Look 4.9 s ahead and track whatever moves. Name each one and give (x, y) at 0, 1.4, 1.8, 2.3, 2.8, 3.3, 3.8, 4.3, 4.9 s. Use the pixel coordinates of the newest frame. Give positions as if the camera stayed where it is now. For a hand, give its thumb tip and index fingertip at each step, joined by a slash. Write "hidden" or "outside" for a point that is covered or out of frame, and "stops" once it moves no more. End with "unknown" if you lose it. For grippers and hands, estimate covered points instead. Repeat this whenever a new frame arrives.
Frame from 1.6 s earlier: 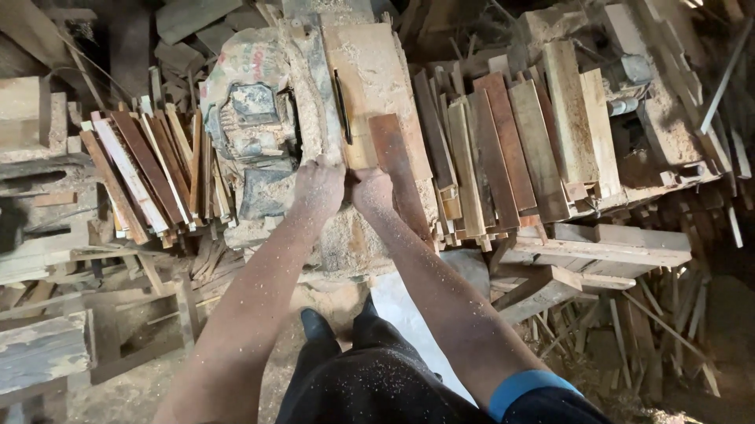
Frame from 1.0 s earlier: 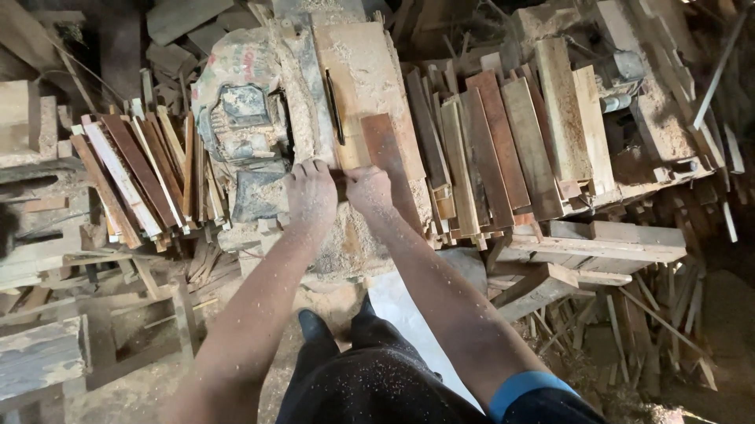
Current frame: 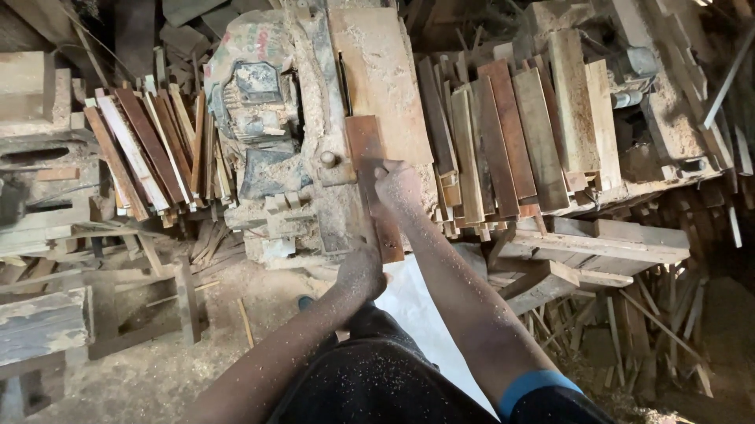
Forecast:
reddish-brown wooden plank with orange underside: (374, 188) (366, 146) (363, 130) (361, 107) (378, 192) (430, 162) (377, 194) (369, 188) (367, 176)
thin reddish wooden strip: hidden hidden hidden hidden (357, 172) (407, 148) stops
left hand: (383, 279)/(368, 231) (362, 222)/(360, 182) (362, 204)/(357, 165) (361, 177)/(353, 146) (374, 247)/(368, 234) (422, 204)/(409, 194) (376, 219)/(376, 220) (384, 246)/(365, 222) (373, 260)/(362, 212)
right hand: (376, 174)/(377, 172) (363, 166)/(377, 157) (364, 150)/(373, 148) (361, 131)/(373, 124) (377, 212)/(394, 204) (430, 172)/(444, 160) (377, 202)/(386, 194) (366, 173)/(372, 166) (366, 161)/(371, 155)

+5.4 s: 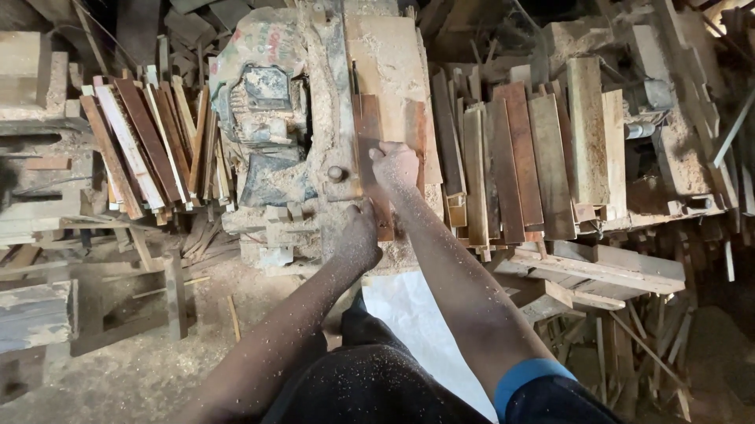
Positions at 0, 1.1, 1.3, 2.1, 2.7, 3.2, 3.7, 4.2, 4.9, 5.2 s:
reddish-brown wooden plank with orange underside: (373, 167) (367, 123) (372, 135) (398, 142) (378, 205) (378, 200) (377, 185) (370, 160) (373, 138) (374, 134)
left hand: (375, 250)/(366, 205) (364, 189)/(360, 160) (371, 205)/(365, 178) (378, 207)/(365, 183) (390, 285)/(365, 236) (379, 284)/(370, 227) (374, 260)/(367, 209) (374, 231)/(367, 187) (362, 205)/(363, 167) (372, 206)/(366, 176)
right hand: (371, 154)/(374, 147) (372, 145)/(377, 139) (375, 163)/(376, 160) (396, 157)/(403, 170) (373, 184)/(372, 182) (376, 178)/(377, 175) (374, 163)/(375, 162) (361, 179)/(365, 175) (363, 154)/(371, 148) (361, 152)/(366, 150)

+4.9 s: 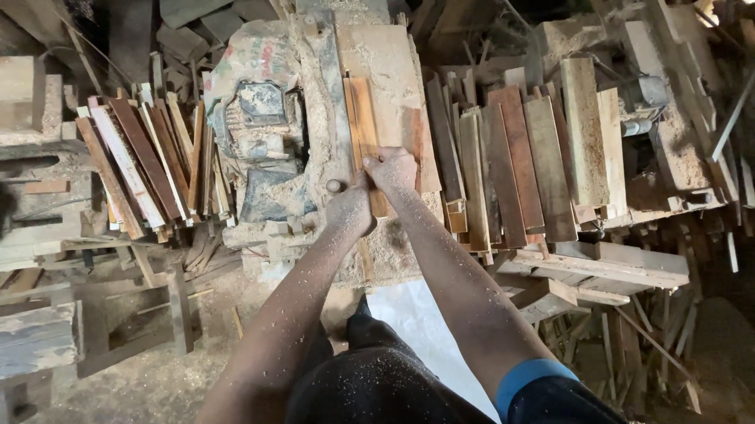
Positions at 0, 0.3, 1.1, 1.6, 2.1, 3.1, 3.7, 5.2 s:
reddish-brown wooden plank with orange underside: (367, 146) (368, 142) (420, 185) (411, 202) (382, 205) (370, 212) (370, 202) (361, 152)
thin wooden strip with white edge: hidden (351, 135) (393, 165) (414, 165) stops
left hand: (358, 213)/(359, 175) (369, 214)/(362, 184) (398, 208)/(400, 209) (414, 231)/(405, 229) (376, 230)/(384, 238) (397, 289)/(378, 274) (383, 295)/(376, 282) (362, 221)/(362, 202)
right hand: (358, 162)/(365, 156) (356, 160)/(361, 158) (421, 193)/(429, 195) (415, 205)/(416, 211) (412, 189)/(417, 185) (365, 206)/(366, 204) (366, 192)/(368, 188) (364, 171)/(366, 168)

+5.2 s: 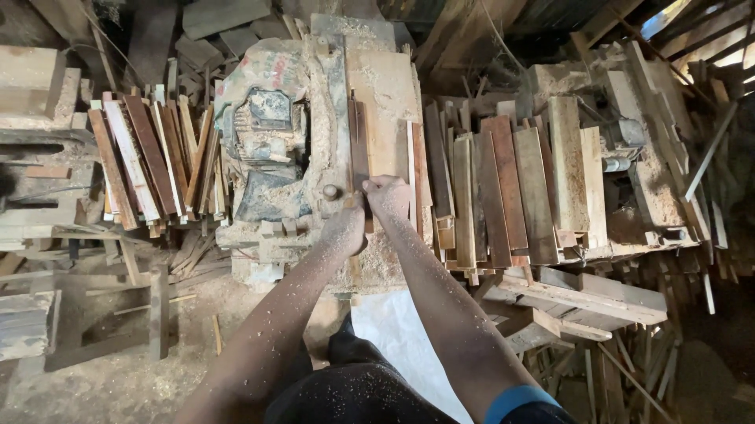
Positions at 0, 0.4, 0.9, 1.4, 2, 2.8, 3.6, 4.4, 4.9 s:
reddish-brown wooden plank with orange underside: (361, 166) (362, 164) (371, 238) (373, 228) (368, 222) (364, 192) (364, 167) (365, 155) (370, 236)
thin orange wooden strip: hidden hidden hidden hidden hidden hidden hidden (355, 149) (360, 226)
left hand: (357, 231)/(358, 213) (360, 227)/(358, 206) (373, 269)/(367, 291) (372, 275)/(367, 262) (377, 308)/(368, 260) (362, 268)/(364, 218) (360, 230)/(360, 226) (361, 211)/(363, 196) (374, 285)/(363, 283)
right hand: (363, 185)/(364, 183) (363, 182)/(363, 180) (381, 245)/(370, 229) (371, 209)/(370, 220) (364, 206)/(363, 208) (363, 213)/(363, 215) (362, 190)/(362, 187) (366, 173)/(364, 173) (371, 268)/(370, 266)

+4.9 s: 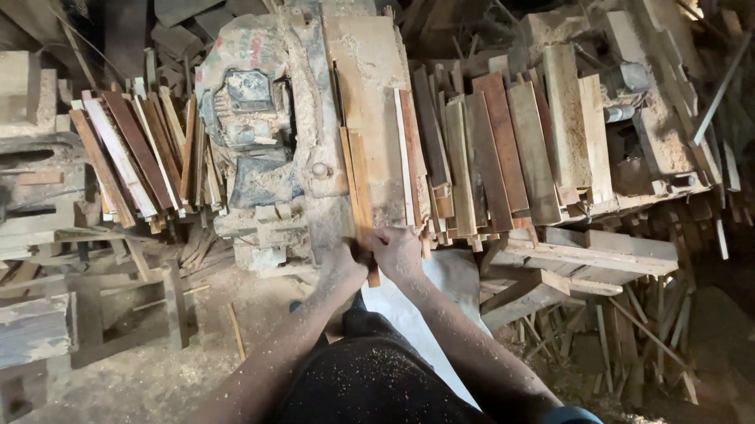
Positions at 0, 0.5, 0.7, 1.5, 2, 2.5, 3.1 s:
reddish-brown wooden plank with orange underside: (365, 207) (403, 187) (433, 173) (407, 170) (382, 164) (325, 136) (155, 142)
thin reddish wooden strip: (412, 154) (412, 154) (412, 154) (412, 154) (406, 150) (339, 131) (181, 146)
thin wooden strip with white edge: (403, 155) (403, 155) (403, 155) (400, 151) (398, 149) (334, 131) (173, 148)
thin orange wooden strip: (353, 198) (379, 181) (394, 174) (399, 171) (373, 163) (314, 137) (146, 145)
left hand: (373, 256)/(362, 255) (391, 244)/(389, 240) (401, 242)/(401, 234) (407, 233)/(401, 228) (387, 220)/(376, 212) (331, 208)/(327, 193) (176, 205)/(171, 200)
right hand: (369, 239)/(367, 237) (409, 213)/(402, 217) (430, 202)/(416, 197) (406, 193)/(407, 193) (393, 198)/(399, 195) (327, 194)/(331, 181) (182, 192)/(193, 188)

